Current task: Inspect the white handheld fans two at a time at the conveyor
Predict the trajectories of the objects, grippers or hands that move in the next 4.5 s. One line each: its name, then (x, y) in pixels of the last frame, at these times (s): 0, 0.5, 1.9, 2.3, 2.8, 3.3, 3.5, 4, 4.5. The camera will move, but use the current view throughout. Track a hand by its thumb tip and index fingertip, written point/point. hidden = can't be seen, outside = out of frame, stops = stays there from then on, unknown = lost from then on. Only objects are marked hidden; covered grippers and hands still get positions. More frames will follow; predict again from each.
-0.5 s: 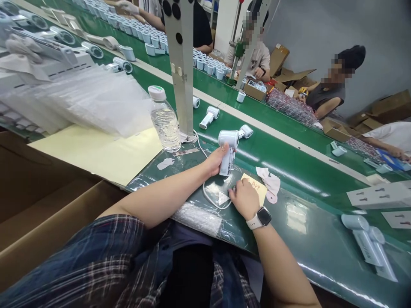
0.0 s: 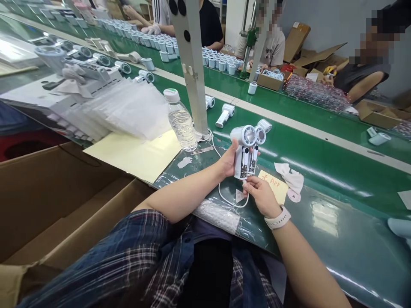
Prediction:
white handheld fan: (243, 151) (241, 150) (234, 143) (251, 160) (254, 191) (254, 191) (254, 191) (255, 170) (251, 145)
white handheld fan: (256, 148) (258, 146) (252, 145) (282, 168) (278, 202) (283, 207) (285, 208) (298, 174) (302, 170)
white charging cable: (230, 203) (230, 199) (244, 197) (242, 167) stops
white wiping cloth: (290, 178) (290, 178) (290, 178) (288, 174) (283, 185) (277, 182) (281, 177) (279, 181) hidden
left hand: (235, 131)/(251, 151) (230, 131)/(245, 155) (224, 129)/(243, 143) (246, 143)/(253, 165) (267, 172)/(265, 198) (267, 173)/(263, 199) (267, 172)/(263, 198) (257, 163)/(264, 174) (252, 142)/(254, 151)
right hand: (240, 183)/(242, 183) (242, 179)/(243, 189) (257, 175)/(255, 182) (298, 180)/(295, 179) (278, 187)/(273, 167) (271, 180)/(264, 175) (277, 173)/(264, 173) (279, 170)/(281, 156) (274, 175)/(273, 167)

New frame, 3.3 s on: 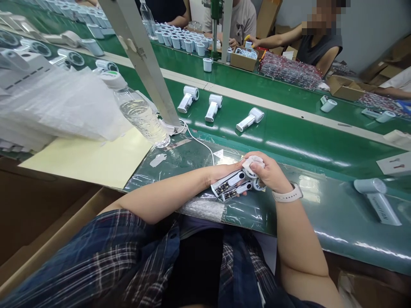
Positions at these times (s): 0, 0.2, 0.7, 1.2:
white handheld fan: (235, 177) (235, 177) (231, 156) (225, 131)
white handheld fan: (243, 188) (243, 188) (247, 154) (256, 147)
left hand: (245, 157)/(245, 183) (245, 156)/(245, 182) (230, 148)/(242, 159) (225, 127)/(230, 137)
right hand: (248, 163)/(243, 160) (254, 155)/(243, 157) (256, 152)/(260, 138) (251, 157)/(251, 151)

